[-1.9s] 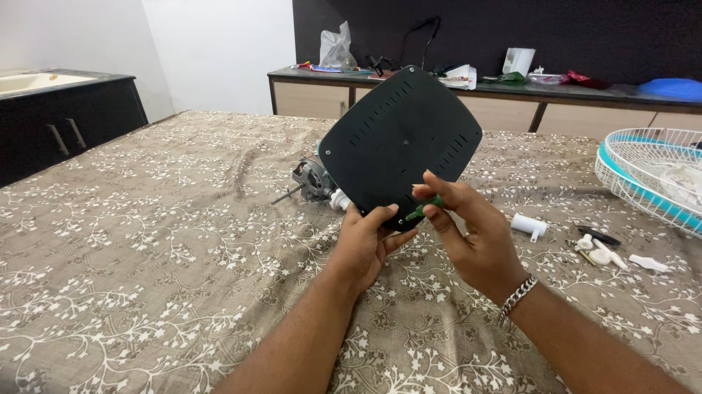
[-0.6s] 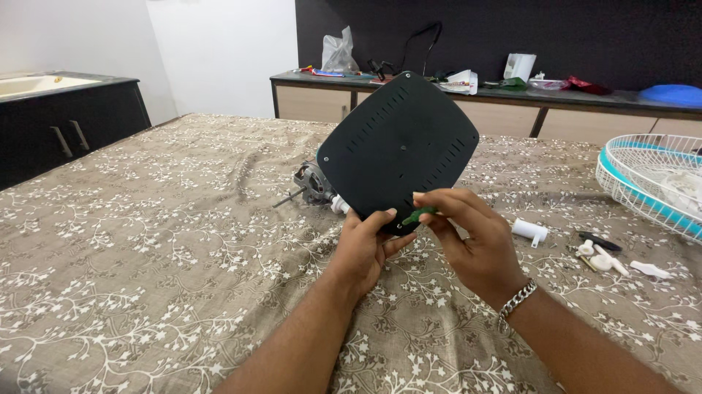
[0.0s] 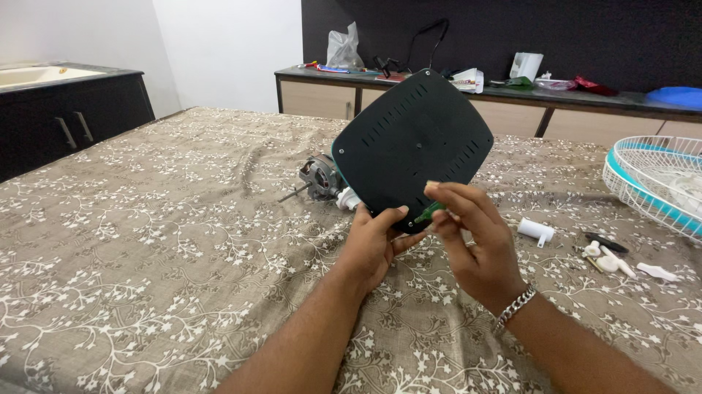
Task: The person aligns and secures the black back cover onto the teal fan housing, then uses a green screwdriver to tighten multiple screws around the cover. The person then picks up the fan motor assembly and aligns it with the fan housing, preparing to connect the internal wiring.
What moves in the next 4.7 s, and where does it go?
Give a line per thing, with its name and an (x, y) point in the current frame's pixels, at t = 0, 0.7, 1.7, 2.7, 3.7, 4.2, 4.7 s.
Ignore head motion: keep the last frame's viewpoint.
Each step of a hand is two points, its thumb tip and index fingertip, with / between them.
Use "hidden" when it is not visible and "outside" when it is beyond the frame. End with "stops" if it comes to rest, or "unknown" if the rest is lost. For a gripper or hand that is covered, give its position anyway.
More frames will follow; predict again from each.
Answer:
right hand: (440, 217)/(429, 189) (447, 218)/(433, 192) (435, 221)/(431, 192) (448, 208)/(447, 182) stops

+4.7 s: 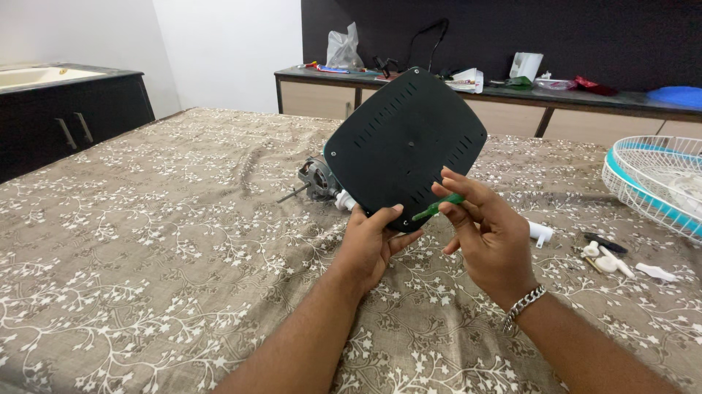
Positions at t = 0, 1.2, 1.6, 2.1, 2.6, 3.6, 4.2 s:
fan body with black base cover and motor: (407, 147) (404, 147) (414, 155) (416, 188) (400, 188) (409, 176) (398, 164)
green screwdriver: (435, 207) (419, 216) (439, 202) (581, 215) (565, 263) (529, 225) (466, 214)
small silver screw: (406, 223) (409, 223) (346, 209) stops
left hand: (396, 206)/(389, 193) (393, 205)/(385, 194) (395, 213)/(383, 198) (369, 215)/(366, 201) (347, 219)/(339, 202) (353, 187)/(355, 187) (343, 180)/(355, 186)
right hand: (445, 212)/(445, 181) (427, 224)/(426, 206) (448, 198)/(448, 177) (589, 173)/(570, 180) (532, 283)/(551, 287) (510, 225)/(504, 243) (447, 209)/(443, 220)

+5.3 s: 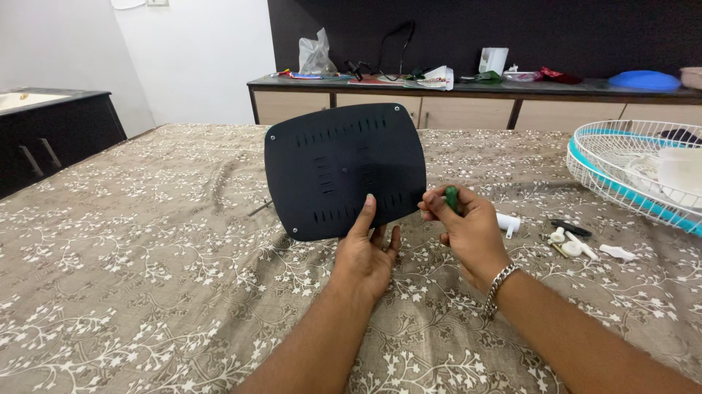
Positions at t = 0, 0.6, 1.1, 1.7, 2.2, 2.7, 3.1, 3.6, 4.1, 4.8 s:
fan body with black base cover and motor: (344, 170) (350, 168) (351, 167) (353, 168) (350, 157) (341, 156) (348, 154) (348, 155) (353, 155) (356, 154)
green screwdriver: (452, 201) (458, 204) (454, 206) (451, 210) (463, 198) (470, 181) (472, 186) (470, 188) (458, 193) (443, 195)
small silver screw: hidden hidden (421, 205) (419, 197) (418, 191) (418, 191) (419, 191) (419, 193) (422, 197) (422, 200)
left hand: (372, 198)/(368, 200) (376, 201)/(366, 198) (378, 201)/(372, 203) (378, 203)/(370, 201) (380, 201)/(363, 194) (378, 198)/(369, 191) (383, 198)/(368, 198) stops
right hand: (429, 197)/(425, 199) (436, 203)/(430, 198) (434, 207)/(429, 206) (425, 207)/(424, 213) (462, 190)/(448, 182) (458, 183)/(447, 177) (458, 190)/(456, 183) (456, 191)/(453, 185) (442, 200)/(441, 170) (435, 205)/(433, 185)

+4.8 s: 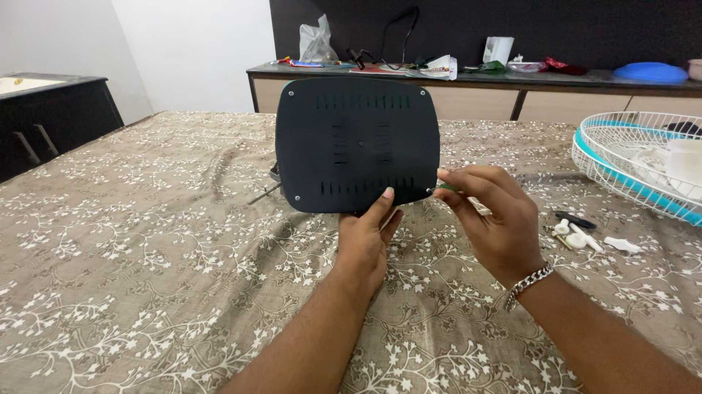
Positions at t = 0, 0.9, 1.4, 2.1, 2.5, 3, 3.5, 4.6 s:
fan body with black base cover and motor: (360, 143) (362, 144) (359, 145) (364, 146) (360, 145) (360, 145) (363, 145) (374, 147)
right hand: (441, 196)/(439, 175) (449, 195)/(449, 166) (463, 188)/(460, 158) (448, 195)/(451, 175) (455, 188)/(456, 164) (469, 182)/(467, 150) (455, 189)/(454, 163) (435, 193)/(438, 173)

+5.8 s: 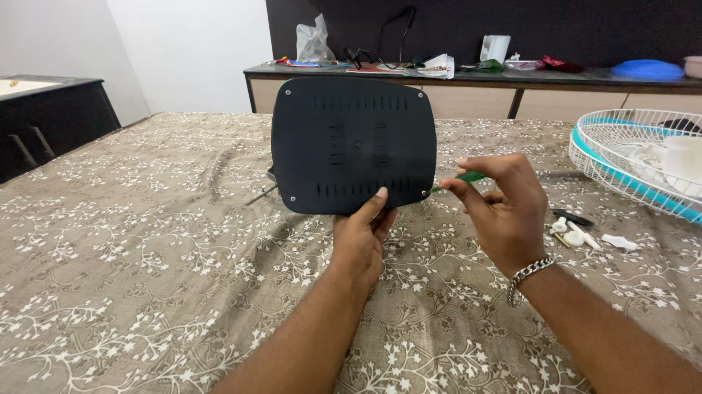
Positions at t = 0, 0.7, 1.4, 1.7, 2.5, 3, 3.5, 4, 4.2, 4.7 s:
green screwdriver: (457, 181) (454, 182) (455, 178) (458, 179) (454, 199) (441, 202) (443, 201) (439, 201) (437, 200) (450, 210)
right hand: (449, 179)/(462, 161) (444, 189)/(457, 173) (461, 183)/(460, 149) (459, 183)/(461, 163) (452, 206)/(462, 209) (448, 205)/(467, 223) (449, 204)/(452, 217) (449, 207)/(471, 226) (441, 202)/(439, 218) (445, 205)/(446, 212)

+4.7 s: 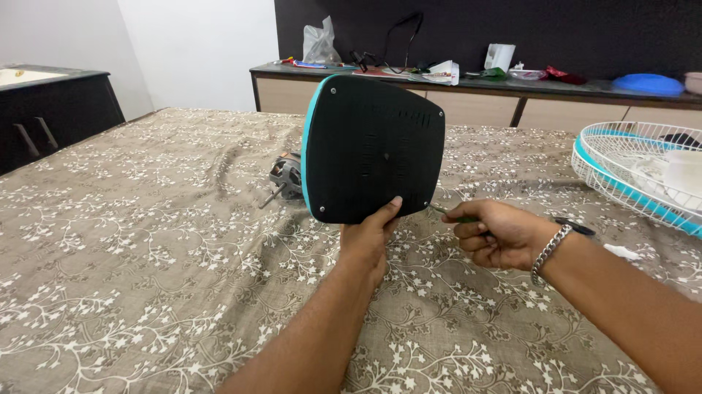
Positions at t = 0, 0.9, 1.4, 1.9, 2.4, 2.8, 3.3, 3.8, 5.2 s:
fan body with black base cover and motor: (380, 153) (358, 154) (359, 156) (374, 152) (381, 157) (396, 159) (391, 182) (384, 200) (363, 212)
green screwdriver: (457, 218) (449, 203) (471, 211) (480, 191) (487, 190) (482, 195) (486, 201) (483, 223) hidden
small silver screw: (427, 205) (431, 191) (441, 193) stops
left hand: (399, 203)/(376, 188) (387, 192)/(372, 188) (389, 194)/(371, 186) (405, 197)/(389, 186) (411, 205)/(396, 193) (416, 216)/(402, 202) (312, 182)/(304, 174) (308, 173)/(307, 165) (271, 161)/(290, 183)
right hand: (452, 212)/(453, 219) (450, 198)/(442, 216) (459, 189)/(464, 205) (452, 180)/(445, 193) (455, 183)/(459, 195) (453, 182)/(463, 191) (452, 205)/(462, 198) (480, 196)/(463, 213) (411, 217)/(434, 188)

